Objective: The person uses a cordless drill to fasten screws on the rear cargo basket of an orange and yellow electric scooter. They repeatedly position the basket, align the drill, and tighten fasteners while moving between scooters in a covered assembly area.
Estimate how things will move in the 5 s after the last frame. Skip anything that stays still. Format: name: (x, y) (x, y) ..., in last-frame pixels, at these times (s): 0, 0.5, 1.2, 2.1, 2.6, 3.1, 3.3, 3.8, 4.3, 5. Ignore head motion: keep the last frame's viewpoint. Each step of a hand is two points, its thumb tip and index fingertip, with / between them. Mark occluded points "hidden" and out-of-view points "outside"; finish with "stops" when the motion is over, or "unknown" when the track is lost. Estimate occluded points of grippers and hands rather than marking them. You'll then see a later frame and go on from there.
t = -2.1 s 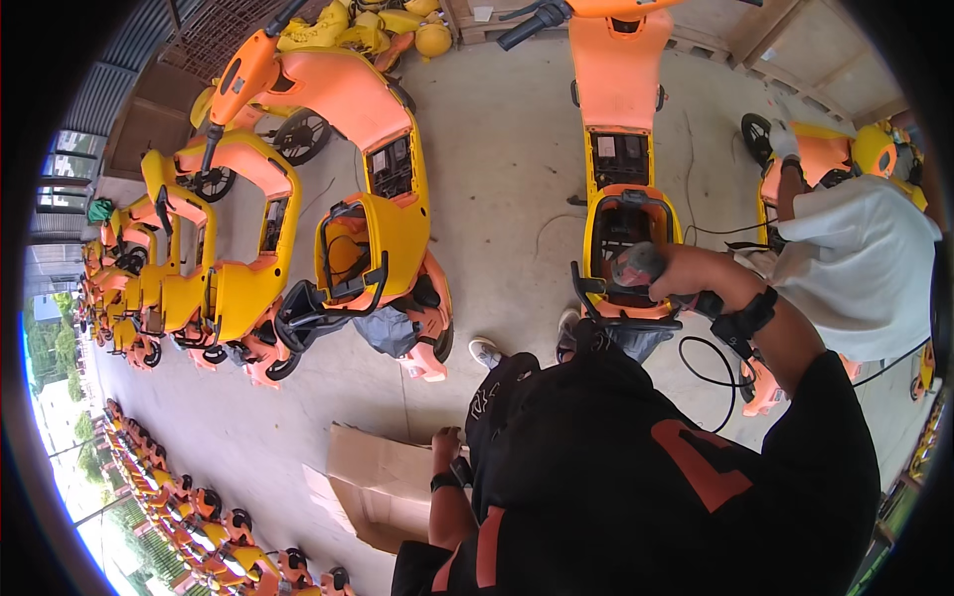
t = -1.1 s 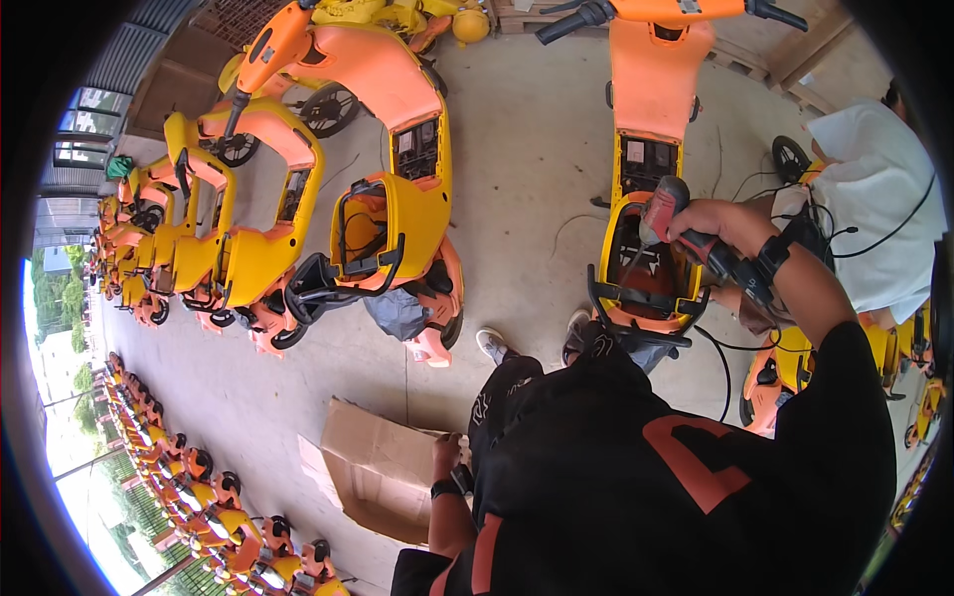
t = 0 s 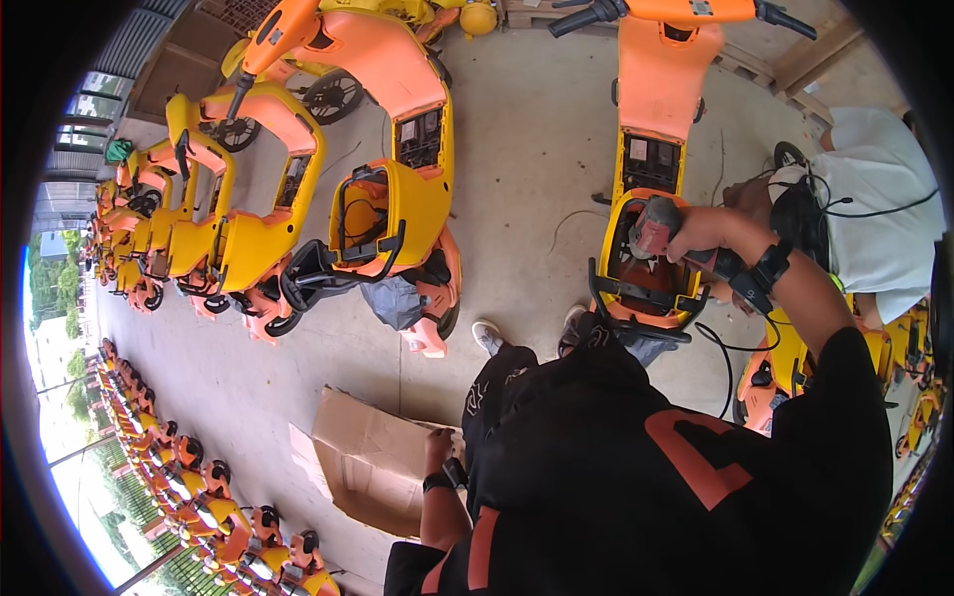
red and black cordless drill with long socket bit: (665, 237) (685, 215) (676, 227) (703, 249) (678, 272) (701, 219) (684, 242) (681, 297) (689, 210) (709, 308)
left hand: (448, 429)/(454, 432) (453, 430)/(459, 433) (452, 426)/(460, 429) (458, 429)/(463, 430) (453, 415)/(460, 419) (464, 439)/(461, 431) (464, 440)/(460, 429) (464, 437)/(461, 432) (454, 415)/(458, 422) (442, 390)/(445, 395)
right hand: (672, 262)/(674, 258) (678, 235)/(681, 239) (677, 248)/(679, 247) (698, 271)/(694, 257) (684, 293)/(675, 270) (689, 234)/(692, 242) (683, 265)/(682, 258) (692, 323)/(676, 292) (689, 217)/(693, 228) (709, 330)/(693, 285)

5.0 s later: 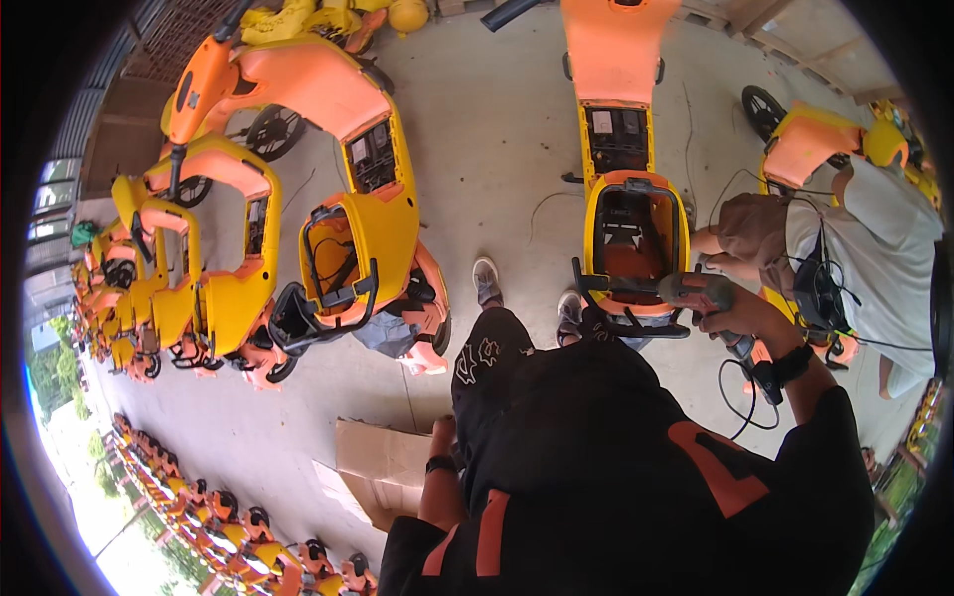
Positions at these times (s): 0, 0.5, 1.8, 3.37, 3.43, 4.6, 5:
red and black cordless drill with long socket bit: (704, 297) (691, 366) (609, 233) (609, 203) stops
left hand: (454, 406)/(458, 410) (422, 283)/(422, 286) (655, 235)/(628, 236) (605, 193)/(604, 182) (604, 191)/(603, 181) (551, 259)/(537, 250) (550, 285)/(540, 295)
right hand: (707, 330)/(686, 282) (670, 391)/(677, 354) (616, 264)/(664, 245) (587, 284)/(574, 276) (587, 283)/(574, 275) (597, 285)/(587, 276) (587, 288)/(577, 281)

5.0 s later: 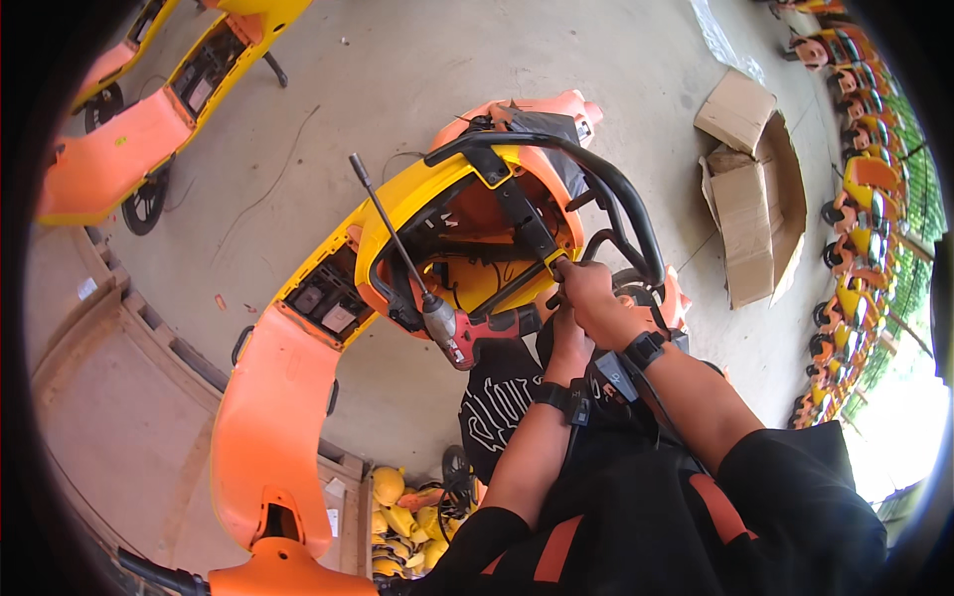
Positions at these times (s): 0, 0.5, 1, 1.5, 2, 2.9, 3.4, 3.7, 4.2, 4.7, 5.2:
left hand: (577, 293)/(589, 288) (560, 279)/(577, 285) (563, 275)/(575, 281) (566, 268)/(573, 270) (564, 267)/(574, 281) (564, 269)/(573, 280) (569, 262)/(579, 278) (567, 264)/(576, 279) (566, 275)/(573, 291) (547, 333)/(557, 356) (503, 317)/(493, 316)
right hand: (559, 258)/(558, 274) (562, 247)/(563, 265) (565, 246)/(568, 262) (577, 257)/(572, 249) (580, 256)/(573, 246) (569, 257)/(566, 248) (576, 254)/(577, 249) (573, 257)/(574, 250) (574, 266)/(585, 280) (573, 269)/(570, 281) (540, 255)/(537, 259)

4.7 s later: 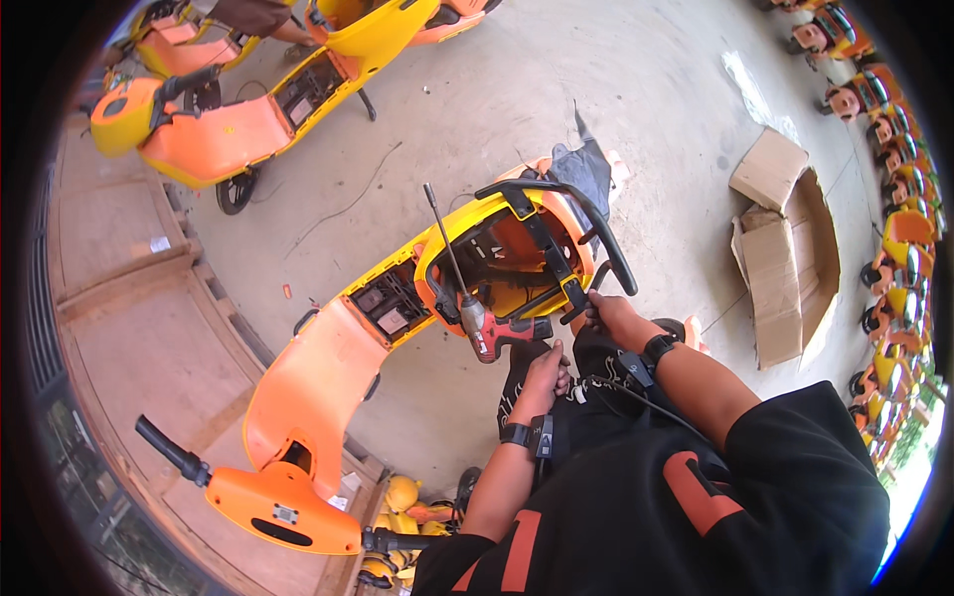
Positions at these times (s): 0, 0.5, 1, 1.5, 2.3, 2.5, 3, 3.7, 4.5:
left hand: (559, 343)/(565, 364) (527, 327)/(519, 327) (530, 320)/(524, 320) (522, 326)/(514, 324) (498, 352)/(492, 351) (498, 356)/(492, 355) (494, 366)/(490, 365) (467, 426)/(464, 424) (418, 524)/(421, 518)
right hand: (589, 297)/(586, 306) (565, 284)/(562, 286) (563, 284)/(561, 284) (563, 293)/(574, 292) (556, 279)/(552, 287) (561, 279)/(557, 289) (568, 283)/(567, 289) (553, 277)/(556, 274) (570, 271)/(573, 266)

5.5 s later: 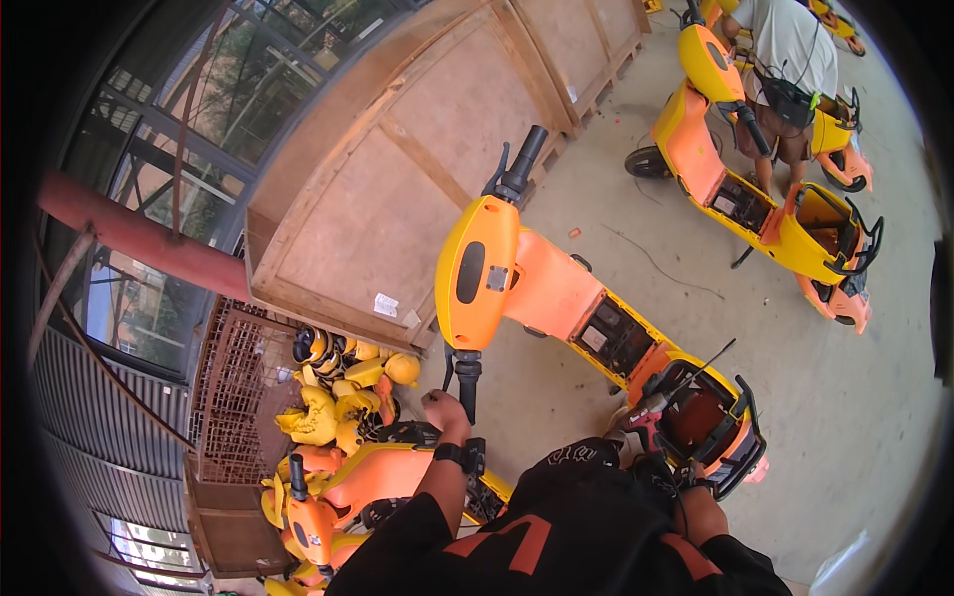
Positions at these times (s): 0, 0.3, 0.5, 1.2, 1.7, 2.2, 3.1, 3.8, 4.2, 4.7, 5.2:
right hand: (680, 476)/(683, 478) (674, 478)/(681, 473) (677, 475)/(685, 469) (671, 479)/(673, 476) (676, 472)/(678, 466) (677, 496)/(678, 494) (669, 464)/(672, 466) (672, 461)/(675, 459) (674, 466)/(674, 466) (675, 469)/(675, 468) (686, 465)/(690, 464)

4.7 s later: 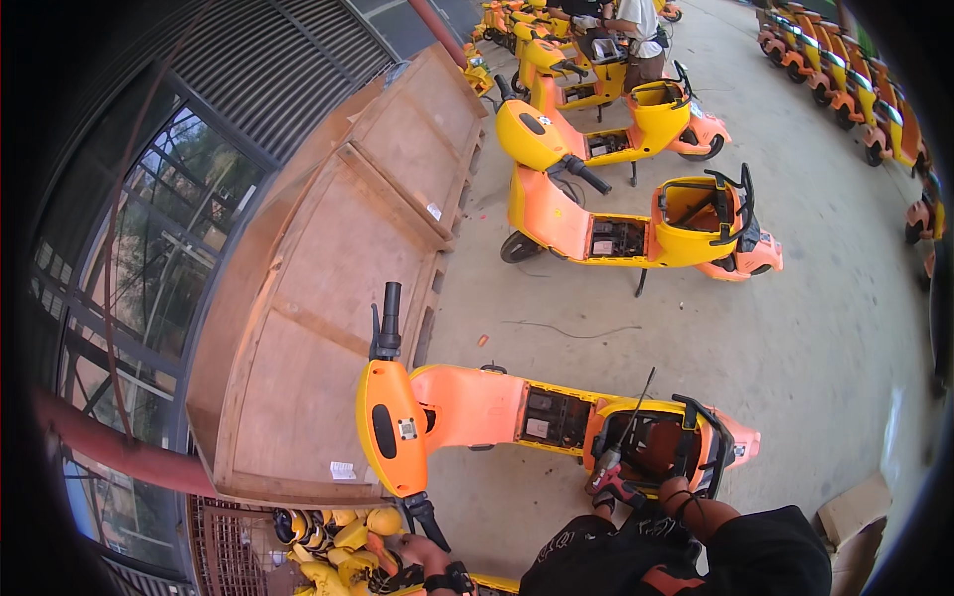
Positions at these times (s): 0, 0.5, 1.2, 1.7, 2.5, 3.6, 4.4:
left hand: (402, 538)/(404, 539) (406, 536)/(408, 537) (423, 516)/(425, 518) (428, 512)/(426, 514) (420, 517)/(422, 519) (428, 510)/(423, 512) (408, 537)/(412, 539)
right hand: (665, 497)/(666, 495) (671, 489)/(676, 485) (672, 471)/(676, 464) (669, 468)/(672, 461) (671, 470)/(672, 464) (698, 440)/(696, 435) (695, 475)/(697, 471)

